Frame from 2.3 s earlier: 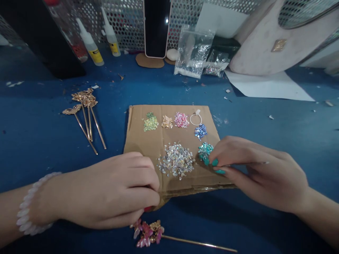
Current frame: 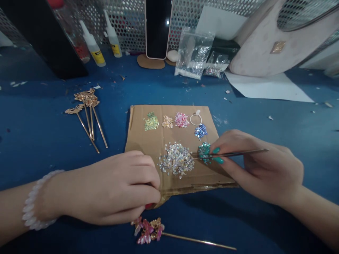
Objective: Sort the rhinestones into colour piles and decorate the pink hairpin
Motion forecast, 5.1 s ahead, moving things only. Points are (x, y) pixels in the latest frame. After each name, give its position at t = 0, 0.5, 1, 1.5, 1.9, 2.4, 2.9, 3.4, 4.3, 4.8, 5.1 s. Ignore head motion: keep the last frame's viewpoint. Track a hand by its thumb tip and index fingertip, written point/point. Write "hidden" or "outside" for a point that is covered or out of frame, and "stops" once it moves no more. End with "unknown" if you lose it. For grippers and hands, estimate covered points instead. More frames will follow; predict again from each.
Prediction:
metal tweezers: (230, 154) (228, 156) (224, 141) (191, 114) (222, 132) (213, 155) (205, 157) (205, 159) (215, 123) (212, 151) (212, 152)
left hand: (148, 194)/(159, 207) (146, 196)/(157, 208) (148, 198)/(159, 206) (148, 196)/(153, 203) (148, 198)/(155, 206) (146, 200)/(157, 206) (148, 199)/(158, 204) (147, 199)/(156, 205) (149, 198)/(154, 205) (150, 195)/(158, 205) (149, 199)/(157, 206)
right hand: (217, 155)/(214, 156) (215, 156)/(211, 158) (211, 143)/(210, 146) (184, 117)/(180, 122) (207, 139)/(204, 140) (200, 157)/(198, 163) (195, 155)/(191, 163) (191, 158)/(189, 166) (200, 131)/(198, 132) (201, 152)/(199, 159) (201, 153)/(198, 161)

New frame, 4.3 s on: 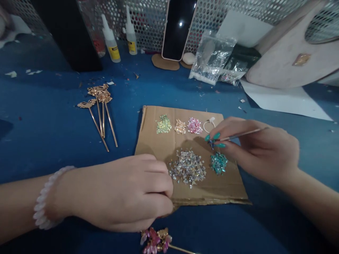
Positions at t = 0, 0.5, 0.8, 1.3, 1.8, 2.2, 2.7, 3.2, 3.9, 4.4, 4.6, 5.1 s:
metal tweezers: (237, 135) (234, 165) (234, 167) (231, 161) (235, 168) (230, 167) (224, 163) (222, 165) (218, 140) (191, 112) (213, 132) (217, 156)
left hand: (159, 206)/(164, 214) (161, 204)/(168, 215) (159, 207)/(168, 216) (159, 206)/(166, 216) (160, 208)/(166, 214) (159, 207)/(165, 215) (159, 207)/(165, 214) (159, 207)/(166, 212) (160, 208)/(165, 215) (160, 206)/(166, 213) (159, 207)/(164, 216) (162, 176)/(169, 181)
right hand: (217, 141)/(217, 142) (218, 164)/(218, 172) (219, 166)/(218, 175) (218, 160)/(215, 168) (219, 164)/(216, 174) (211, 163)/(207, 172) (204, 161)/(203, 165) (205, 161)/(200, 167) (205, 139)/(202, 145) (188, 115)/(186, 117) (208, 135)/(203, 136) (213, 159)/(206, 160)

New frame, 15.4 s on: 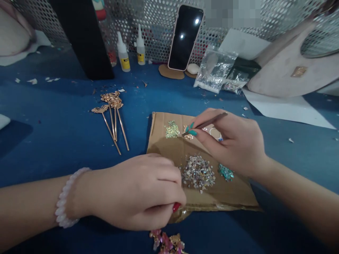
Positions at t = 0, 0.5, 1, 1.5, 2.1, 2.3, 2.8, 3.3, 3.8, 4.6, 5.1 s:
metal tweezers: (203, 125) (209, 132) (204, 124) (199, 127) (204, 123) (210, 134) (227, 155) (227, 156) (230, 164) (233, 166) (232, 166)
right hand: (198, 127)/(197, 137) (200, 135)/(196, 139) (197, 128)/(196, 129) (193, 130)/(192, 133) (195, 128)/(194, 128) (203, 139)/(202, 141) (217, 160)/(215, 162) (216, 160)/(216, 162) (215, 163)/(214, 169) (221, 164)/(220, 172) (220, 165)/(218, 173)

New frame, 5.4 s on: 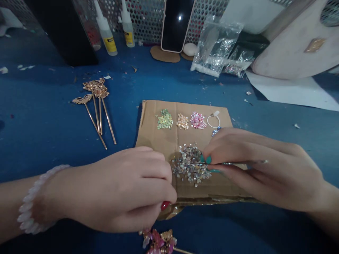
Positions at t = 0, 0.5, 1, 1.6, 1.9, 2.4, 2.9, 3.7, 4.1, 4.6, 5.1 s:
metal tweezers: (231, 163) (233, 165) (234, 164) (233, 167) (232, 164) (232, 163) (244, 153) (235, 150) (233, 153) (230, 159) (230, 161)
right hand: (217, 160)/(215, 171) (216, 161)/(212, 173) (217, 160)/(215, 171) (217, 163)/(214, 170) (214, 160)/(211, 169) (218, 159)/(214, 170) (222, 150)/(220, 162) (221, 152)/(223, 162) (219, 155)/(221, 165) (216, 156)/(216, 169) (218, 157)/(216, 169)

